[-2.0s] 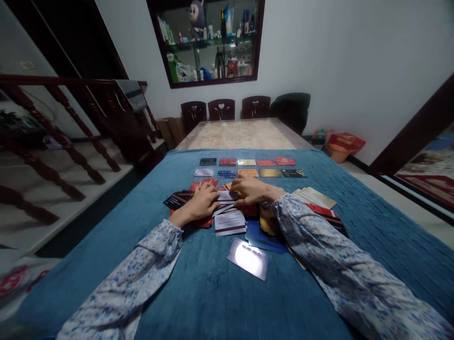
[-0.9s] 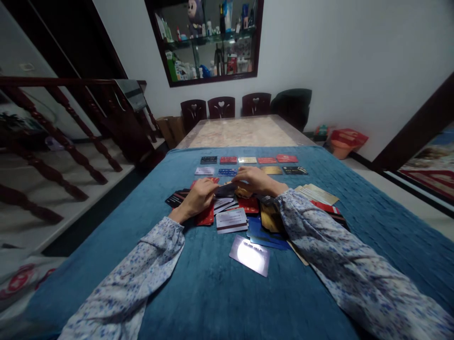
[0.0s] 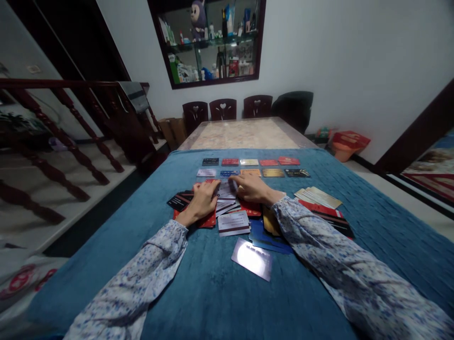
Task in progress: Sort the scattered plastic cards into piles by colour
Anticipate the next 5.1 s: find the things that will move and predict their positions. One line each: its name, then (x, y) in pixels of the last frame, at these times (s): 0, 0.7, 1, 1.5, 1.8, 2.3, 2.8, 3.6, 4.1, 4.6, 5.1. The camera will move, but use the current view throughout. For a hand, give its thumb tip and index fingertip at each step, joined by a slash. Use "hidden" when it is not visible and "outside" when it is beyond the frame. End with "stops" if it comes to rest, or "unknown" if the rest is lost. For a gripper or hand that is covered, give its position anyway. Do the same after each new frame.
white plastic card: (227, 190) (223, 188) (223, 187) (218, 187) (211, 183) (205, 175) stops
left hand: (215, 197)/(222, 183) (215, 195)/(219, 182) (214, 195)/(219, 183) (208, 195)/(214, 185) (203, 190)/(208, 182) (197, 183)/(204, 175) (198, 179)/(203, 172) (198, 178)/(202, 178) (198, 178)/(202, 178) (196, 179)/(203, 172) (182, 186)/(187, 180)
right hand: (239, 191)/(227, 179) (235, 193)/(228, 180) (234, 195)/(230, 184) (227, 194)/(226, 185) (221, 190)/(222, 183) (216, 183)/(217, 177) (215, 178)/(216, 174) (216, 178)/(216, 173) (216, 179)/(216, 174) (216, 178)/(217, 174) (210, 176)/(208, 171)

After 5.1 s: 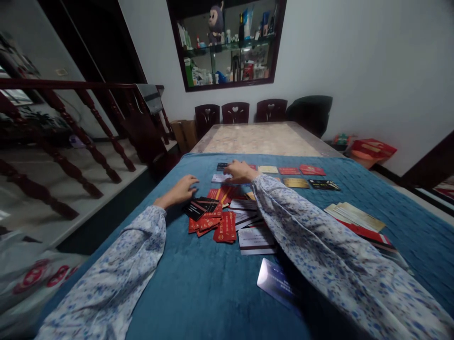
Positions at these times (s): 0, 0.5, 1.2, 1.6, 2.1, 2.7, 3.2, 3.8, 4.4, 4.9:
black plastic card: (201, 205) (201, 205) (201, 206) (201, 206) (201, 203) (199, 200) (198, 196) stops
left hand: (196, 190)/(201, 184) (191, 203)/(192, 203) (205, 212)/(207, 204) (197, 212)/(207, 208) (198, 216)/(201, 215) (191, 207)/(198, 208) (187, 202)/(192, 195) (188, 208)/(193, 196) (189, 208)/(192, 191) (188, 206)/(192, 191)
right hand: (226, 181)/(224, 176) (212, 195)/(207, 192) (213, 199)/(207, 198) (217, 204)/(206, 206) (218, 205)/(207, 205) (210, 199)/(204, 201) (210, 194)/(202, 191) (210, 200)/(204, 191) stops

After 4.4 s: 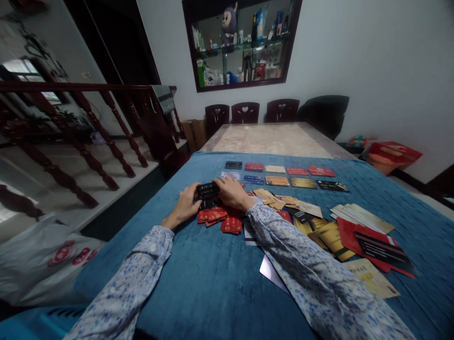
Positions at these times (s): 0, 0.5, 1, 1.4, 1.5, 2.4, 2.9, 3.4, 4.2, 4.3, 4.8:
black plastic card: (207, 190) (207, 190) (209, 190) (215, 184) (216, 182) (230, 166) stops
left hand: (198, 201)/(201, 186) (197, 199)/(201, 185) (198, 198)/(204, 187) (203, 191)/(209, 183) (205, 189)/(211, 181) (221, 173)/(225, 166) unknown
right hand: (219, 194)/(212, 184) (219, 194)/(214, 185) (219, 197)/(216, 187) (221, 193)/(223, 184) (222, 192)/(224, 182) (238, 173)/(238, 169) (241, 169)/(239, 164) stops

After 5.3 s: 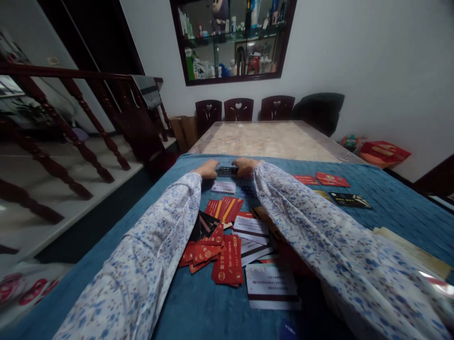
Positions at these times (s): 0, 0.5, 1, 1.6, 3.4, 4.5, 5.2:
black plastic card: (201, 226) (201, 226) (201, 226) (192, 235) (186, 242) (186, 242) (187, 227)
left hand: (214, 176)/(221, 167) (204, 179)/(210, 170) (195, 193)/(199, 186) (191, 216)/(190, 216) (194, 232)/(186, 238) (181, 240)/(189, 237) (178, 218)/(187, 218)
right hand: (238, 178)/(232, 169) (229, 173)/(224, 161) (223, 185)/(217, 182) (208, 208)/(199, 206) unknown

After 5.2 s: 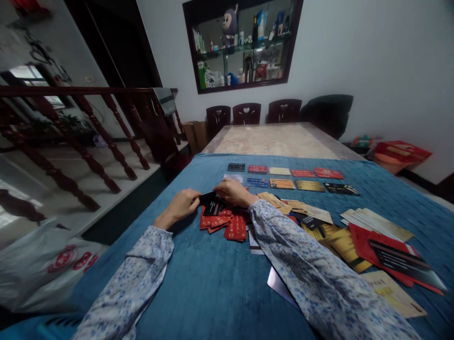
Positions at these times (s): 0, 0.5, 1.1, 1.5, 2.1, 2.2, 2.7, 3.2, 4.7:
black plastic card: (208, 196) (206, 196) (205, 191) (203, 191) (205, 190) (205, 190) (206, 190) (207, 190) (230, 172)
left hand: (197, 199)/(203, 201) (196, 198)/(204, 198) (197, 196)/(204, 189) (197, 199)/(199, 189) (197, 200)/(200, 189) (197, 200)/(200, 189) (197, 199)/(200, 188) (197, 198)/(200, 188) (221, 179)/(224, 172)
right hand: (217, 192)/(214, 195) (219, 194)/(218, 197) (217, 191)/(209, 186) (218, 193)/(209, 184) (219, 194)/(210, 181) (218, 194)/(211, 181) (217, 196)/(213, 185) (218, 195)/(216, 186) (238, 179)/(239, 173)

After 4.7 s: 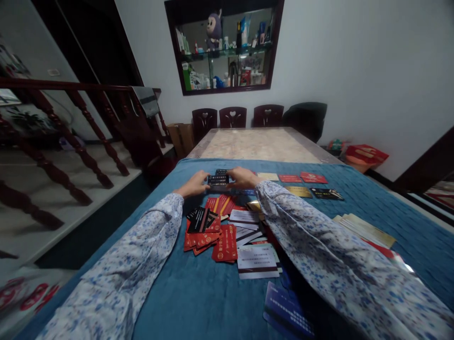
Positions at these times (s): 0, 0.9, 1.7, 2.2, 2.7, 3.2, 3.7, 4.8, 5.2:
black plastic card: (218, 179) (225, 172) stops
left hand: (208, 188)/(211, 180) (216, 178)/(219, 172) (215, 178)/(218, 176) (215, 177)/(218, 176) (215, 178)/(218, 176) (214, 179)/(218, 176) (213, 180)/(218, 173) (213, 190)/(216, 186) (224, 204)/(228, 202)
right hand: (227, 187)/(227, 181) (232, 178)/(233, 172) (231, 178)/(232, 174) (232, 179)/(231, 174) (232, 179)/(231, 174) (233, 180)/(231, 174) (232, 178)/(234, 172) (244, 187)/(243, 186) (251, 201)/(248, 199)

